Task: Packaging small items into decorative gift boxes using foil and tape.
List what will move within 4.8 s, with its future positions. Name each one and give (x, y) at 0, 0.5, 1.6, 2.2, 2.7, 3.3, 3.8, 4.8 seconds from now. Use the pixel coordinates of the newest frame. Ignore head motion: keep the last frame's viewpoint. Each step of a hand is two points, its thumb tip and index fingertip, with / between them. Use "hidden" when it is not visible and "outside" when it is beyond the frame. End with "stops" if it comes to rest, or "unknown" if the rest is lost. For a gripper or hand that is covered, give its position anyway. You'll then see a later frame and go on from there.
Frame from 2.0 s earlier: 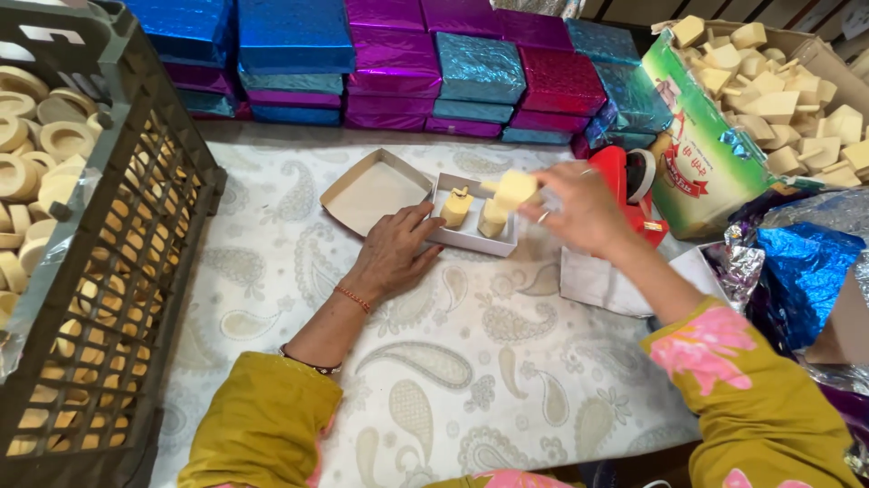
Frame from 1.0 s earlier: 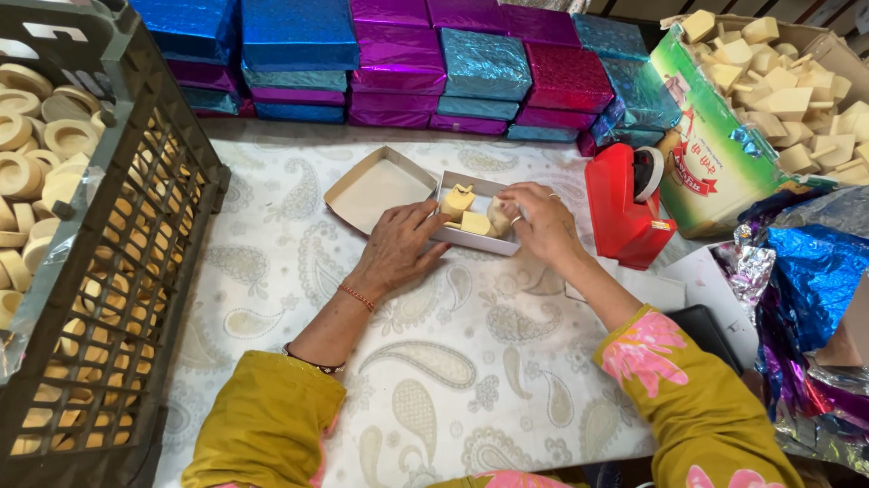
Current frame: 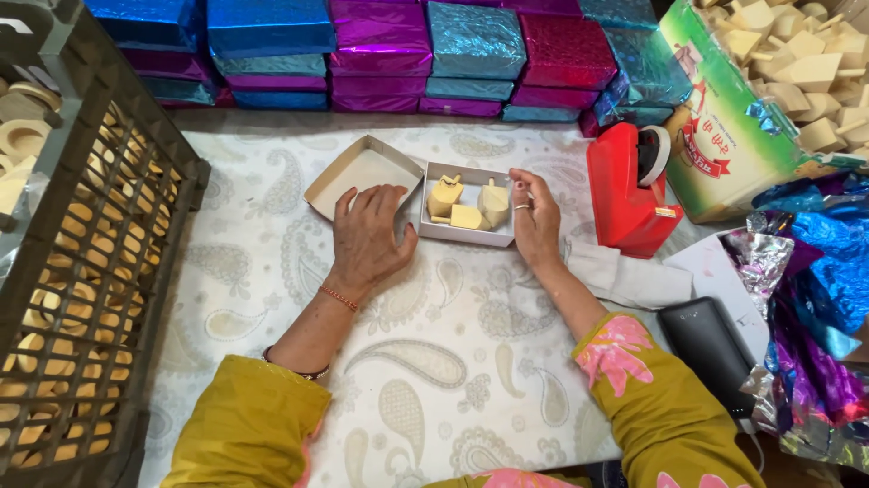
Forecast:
cream floral box lid: (363, 179) (384, 132) (490, 182) (485, 190) (473, 204) (439, 213) (444, 233) (441, 235)
left hand: (407, 225)/(403, 189) (389, 195)/(389, 193) (427, 225)/(419, 181) (419, 213)/(415, 176) (423, 217)/(418, 181) (411, 208)/(379, 166) (407, 203)/(395, 185) (434, 279)/(439, 229)
right hand: (519, 184)/(512, 173) (519, 182)/(539, 158) (540, 177)/(523, 179) (534, 180)/(526, 172) (516, 188)/(519, 177) (486, 204)/(490, 179) (484, 206)/(483, 187) (462, 238)/(463, 207)

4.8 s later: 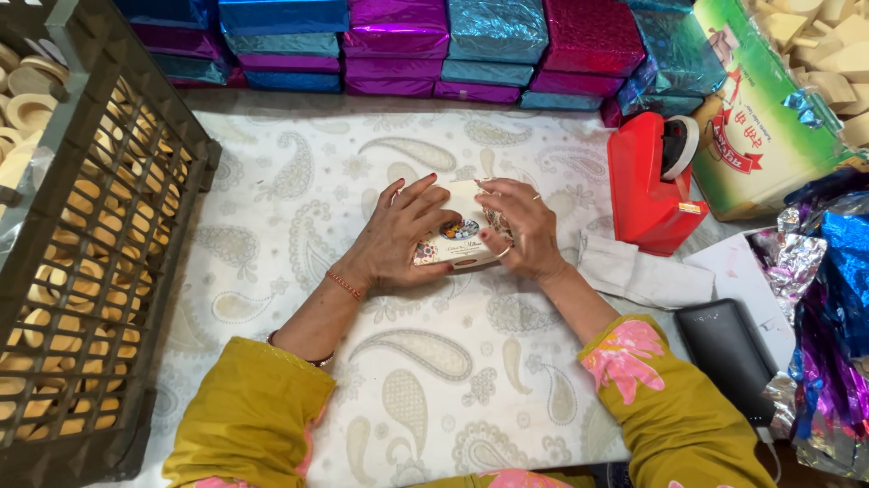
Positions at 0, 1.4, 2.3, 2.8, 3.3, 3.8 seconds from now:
cream floral box lid: (456, 226) (456, 207) stops
left hand: (447, 271)/(454, 220) (405, 185)/(384, 142) (434, 209)/(413, 174) (421, 197)/(417, 185) (409, 189)/(405, 186) (407, 187)/(401, 181)
right hand: (478, 231)/(480, 198) (520, 188)/(511, 163) (529, 193)/(523, 170) (517, 191)/(499, 198) (518, 187)/(500, 193) (519, 183)/(503, 191)

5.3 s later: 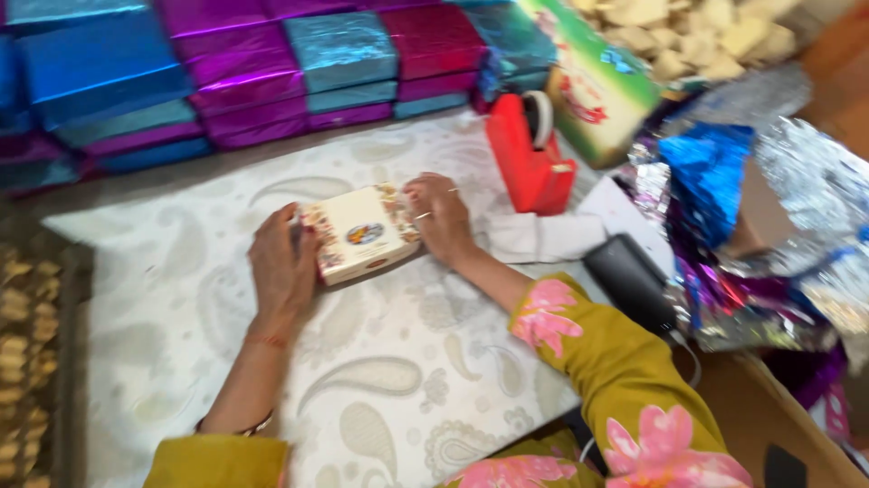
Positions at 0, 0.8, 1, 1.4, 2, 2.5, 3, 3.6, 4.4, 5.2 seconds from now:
blue and silver foil sheet: (706, 176) (706, 176) (706, 176) (692, 154) (722, 158) (746, 132) (707, 128) (627, 213) (590, 229) (597, 180)
brown block: (758, 214) (758, 214) (758, 214) (758, 214) (758, 214) (758, 214) (758, 214) (758, 214) (758, 214) (667, 182)
left hand: (309, 233)/(292, 206) (304, 233)/(292, 210) (304, 235)/(292, 211) (307, 234)/(292, 210) (305, 235)/(292, 210) (305, 236)/(291, 211) (308, 234)/(294, 210) (333, 244)/(307, 211) (566, 220)/(551, 228) (520, 209)/(518, 220)
right hand: (416, 191)/(412, 191) (725, 174)/(733, 159) (817, 113)/(830, 94) (740, 92)/(780, 50) (796, 75)/(808, 57) (795, 32)/(810, 19) (720, 31)/(733, 7) (577, 172)/(564, 157) (578, 203)/(575, 187) (640, 224)/(649, 145)

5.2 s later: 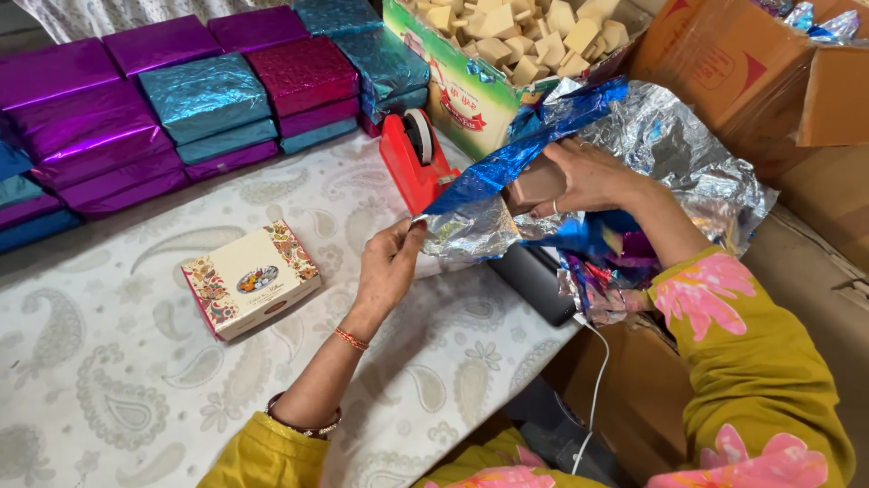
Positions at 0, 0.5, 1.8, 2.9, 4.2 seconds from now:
cream floral box lid: (253, 279) (253, 279) (253, 279) (290, 215) (303, 219)
blue and silver foil sheet: (496, 183) (477, 195) (185, 319) (185, 371) (217, 246)
brown block: (536, 182) (574, 170) (522, 217) stops
left hand: (421, 226)/(425, 236) (370, 219)/(385, 226) (5, 342)/(20, 327) outside/(30, 329) (203, 304)/(151, 269)
right hand: (540, 218)/(534, 143) (570, 211)/(579, 135) (421, 244)/(414, 199) (298, 249)/(293, 186) (242, 301)/(244, 267)

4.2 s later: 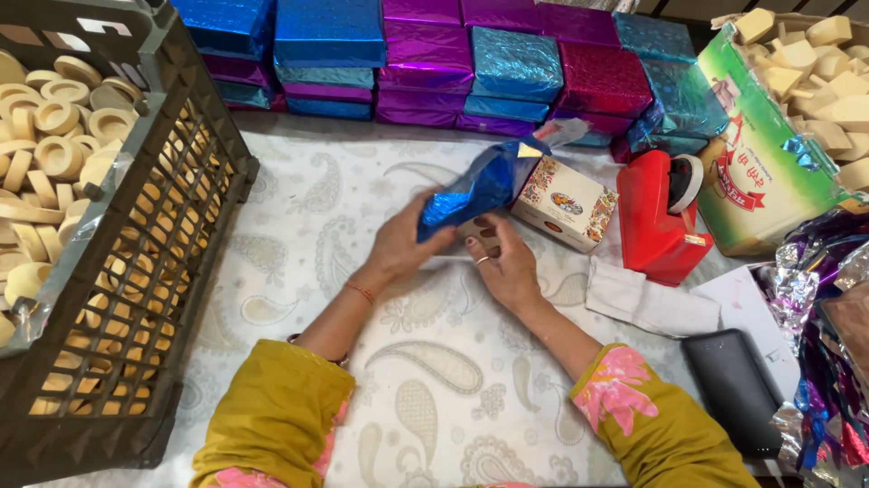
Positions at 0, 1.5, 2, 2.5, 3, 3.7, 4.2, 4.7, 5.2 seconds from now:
blue and silver foil sheet: (482, 187) (452, 207) (426, 152) (439, 172) (465, 154) (439, 182) (445, 198) (441, 199) (419, 181)
left hand: (449, 225)/(429, 179) (412, 200)/(411, 201) (337, 174)/(338, 180) (362, 180)/(359, 181) (465, 255)/(474, 243) (420, 228)/(405, 192) (424, 229)/(404, 205) (486, 293)/(484, 271) (453, 230)/(450, 227)
right hand: (472, 240)/(486, 214) (478, 253)/(475, 237) (502, 242)/(509, 212) (485, 254)/(481, 239) (462, 274)/(464, 250) (473, 248)/(472, 250) (495, 271)/(493, 256) (492, 247)/(485, 245) (497, 235)/(487, 228)

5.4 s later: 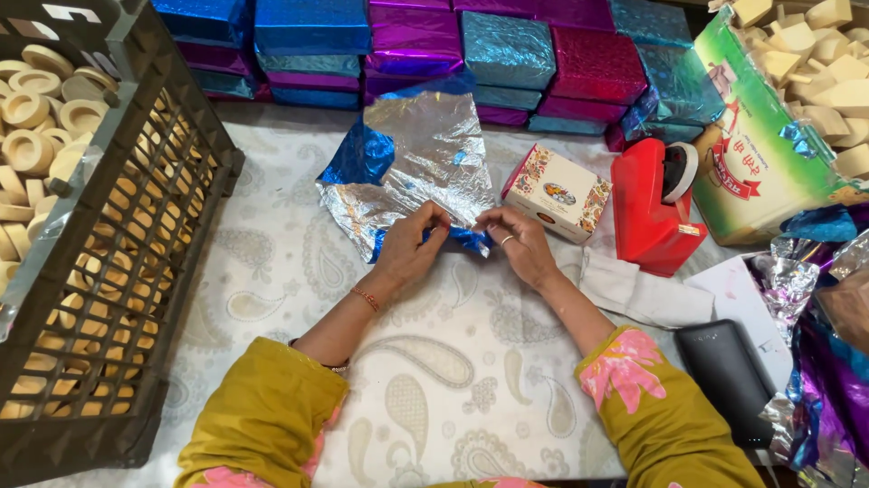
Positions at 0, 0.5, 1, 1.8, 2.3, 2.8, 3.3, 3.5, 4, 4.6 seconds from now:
blue and silver foil sheet: (414, 169) (411, 172) (379, 219) (375, 215) (397, 232) (420, 257) (427, 236) (423, 226) (417, 225) (434, 232)
left hand: (446, 227)/(444, 222) (464, 260)/(463, 239) (459, 252)/(460, 239) (445, 226)/(440, 221) (471, 261)/(475, 248) (493, 310)/(490, 304) (438, 231)/(435, 203) (423, 229)/(412, 186) (431, 230)/(418, 192) (440, 244)/(426, 201)
right hand: (494, 226)/(481, 220) (484, 245)/(475, 239) (481, 251)/(475, 237) (487, 243)/(483, 234) (489, 239)/(487, 236) (483, 248)/(481, 232) (459, 264)/(460, 215) (452, 278)/(449, 232) (453, 272)/(454, 242) (577, 187)/(603, 163)

